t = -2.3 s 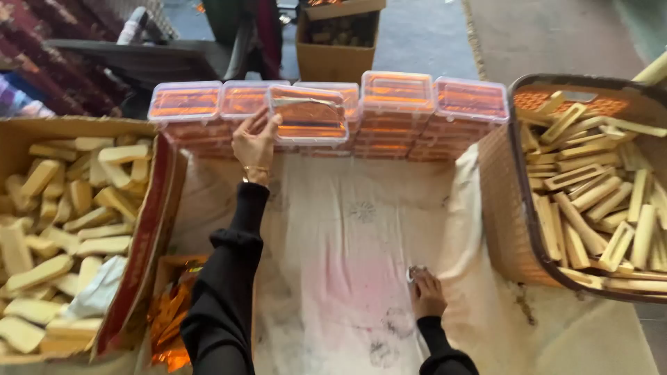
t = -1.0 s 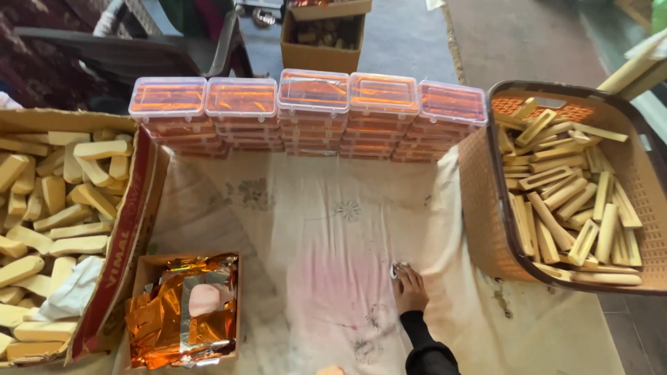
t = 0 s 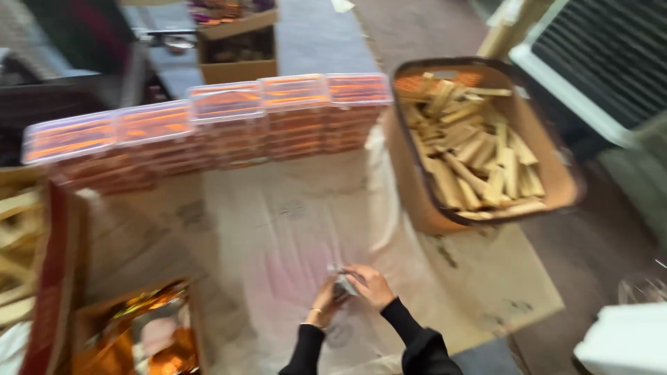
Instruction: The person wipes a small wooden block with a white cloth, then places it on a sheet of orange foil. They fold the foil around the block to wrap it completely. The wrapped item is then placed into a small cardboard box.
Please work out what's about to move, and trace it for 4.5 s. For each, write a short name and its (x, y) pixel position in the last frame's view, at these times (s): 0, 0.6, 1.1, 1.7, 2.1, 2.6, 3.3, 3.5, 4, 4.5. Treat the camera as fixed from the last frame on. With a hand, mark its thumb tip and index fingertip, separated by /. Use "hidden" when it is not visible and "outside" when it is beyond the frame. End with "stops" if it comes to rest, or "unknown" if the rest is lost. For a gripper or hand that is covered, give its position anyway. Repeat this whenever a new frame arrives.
small white wiping cloth: (343, 280) (332, 267) (334, 270) (331, 276) (328, 277) (329, 281) (339, 290) (306, 304) (287, 308) (330, 291)
slotted wooden block: hidden hidden hidden hidden hidden hidden (459, 168) (325, 241) (302, 274) (302, 274)
rounded wooden block: (466, 174) (466, 174) (453, 151) (441, 170) (440, 165) (442, 170) (453, 160) (316, 236) (298, 268) (298, 268)
left hand: (333, 273)/(341, 274) (322, 261)/(328, 260) (324, 266)/(329, 263) (320, 272)/(325, 268) (319, 271)/(324, 273) (320, 276)/(324, 277) (332, 282)/(338, 287) (296, 299)/(305, 300) (281, 305)/(289, 305) (296, 295)/(292, 288)
right hand: (351, 277)/(348, 267) (455, 171)/(463, 161) (454, 164)/(461, 159) (438, 186)/(451, 174) (448, 179)/(454, 171) (457, 175)/(461, 154) (448, 181)/(460, 172) (339, 254)/(333, 240) (291, 311)/(293, 279) (335, 296)/(331, 283)

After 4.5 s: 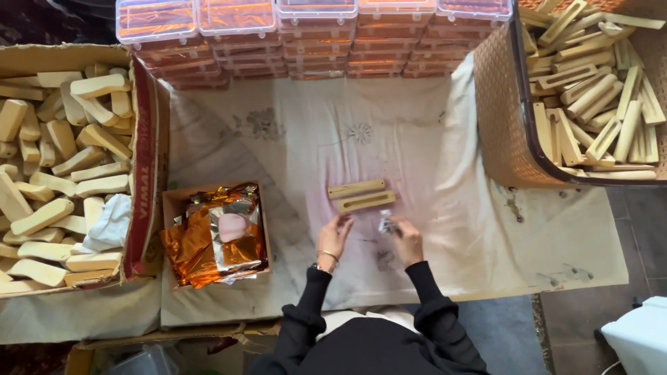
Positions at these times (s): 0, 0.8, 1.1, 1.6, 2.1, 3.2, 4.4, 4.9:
small white wiping cloth: (387, 223) (395, 211) (390, 197) (381, 216) (380, 219) (394, 205) (406, 195) (398, 196)
slotted wooden block: (366, 202) (386, 199) (390, 201) (393, 203) (392, 204) (394, 209) (393, 212) (393, 205)
left hand: (353, 220)/(348, 213) (367, 214)/(368, 214) (367, 218)/(369, 215) (370, 221)/(370, 216) stops
right hand: (391, 229)/(389, 216) (402, 220)/(396, 202) (397, 210)/(385, 196) (390, 228)/(377, 211) (388, 230)/(375, 212) (400, 220)/(389, 203) (409, 208)/(401, 187) (401, 212)/(390, 195)

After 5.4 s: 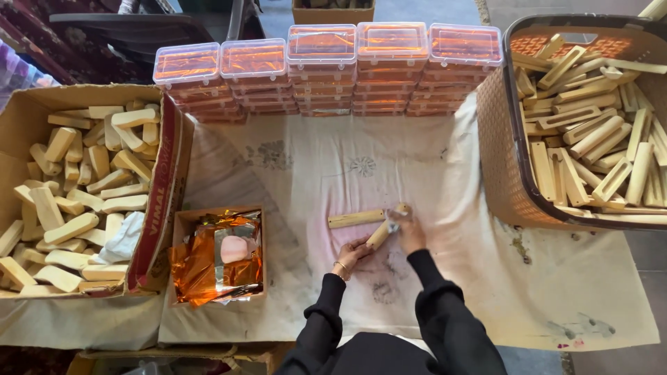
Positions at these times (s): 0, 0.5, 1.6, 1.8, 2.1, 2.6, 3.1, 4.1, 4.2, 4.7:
small white wiping cloth: (393, 219) (381, 235) (377, 237) (396, 215) (377, 239) (387, 229) (396, 217) (394, 221) (399, 212) (391, 222)
right hand: (402, 227)/(388, 212) (388, 246)/(376, 227) (388, 246)/(371, 231) (399, 231)/(386, 211) (384, 251)/(371, 230) (391, 241)/(381, 219) (399, 232)/(388, 209) (399, 232)/(384, 213) (404, 224)/(392, 204) (399, 234)/(384, 215)

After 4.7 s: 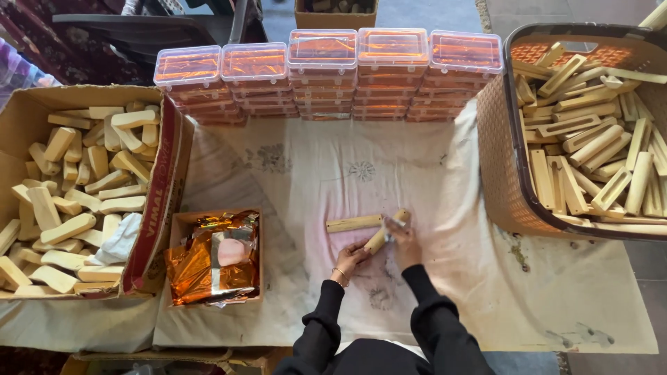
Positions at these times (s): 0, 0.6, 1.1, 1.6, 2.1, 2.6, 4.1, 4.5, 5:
small white wiping cloth: (391, 228) (388, 233) (379, 243) (376, 247) (395, 226) (400, 220) (377, 247) (399, 221) (378, 242)
right hand: (399, 240)/(384, 220) (397, 246)/(381, 228) (388, 254)/(372, 236) (385, 260)/(371, 239) (396, 242)/(387, 220) (405, 233)/(393, 212) (383, 262)/(369, 241) (402, 233)/(392, 215) (386, 253)/(370, 236)

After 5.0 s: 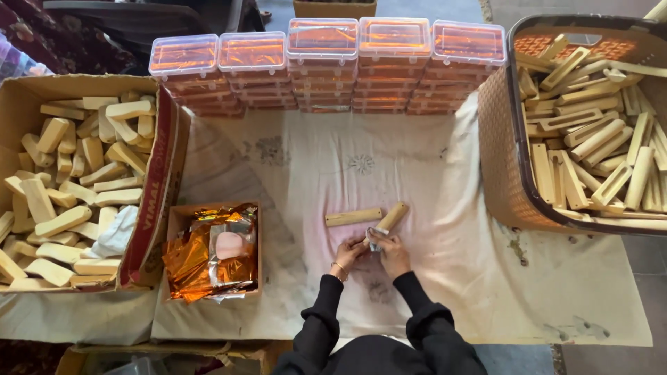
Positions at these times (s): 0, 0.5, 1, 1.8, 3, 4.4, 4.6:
small white wiping cloth: (375, 239) (387, 227) (391, 220) (393, 229) (383, 231) (392, 234) (379, 248)
right hand: (384, 249)/(368, 232) (391, 240)/(381, 222) (397, 231)/(384, 214) (398, 244)/(387, 223) (385, 244)/(377, 226) (396, 246)/(391, 226) (383, 254)/(376, 240)

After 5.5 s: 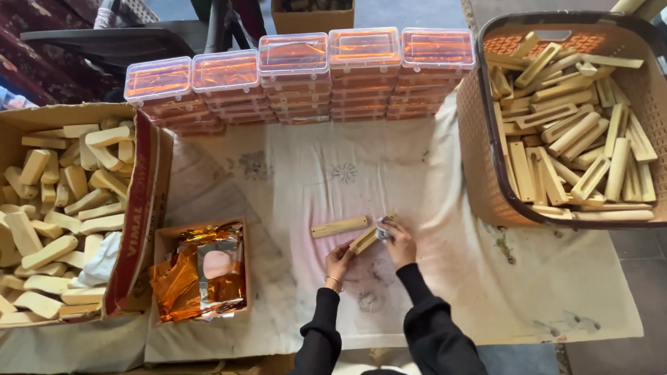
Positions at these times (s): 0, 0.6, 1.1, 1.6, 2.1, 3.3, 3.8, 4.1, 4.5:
small white wiping cloth: (384, 229) (389, 230) (396, 227) (397, 222) (389, 226) (382, 233) (386, 229) (392, 229) (395, 228)

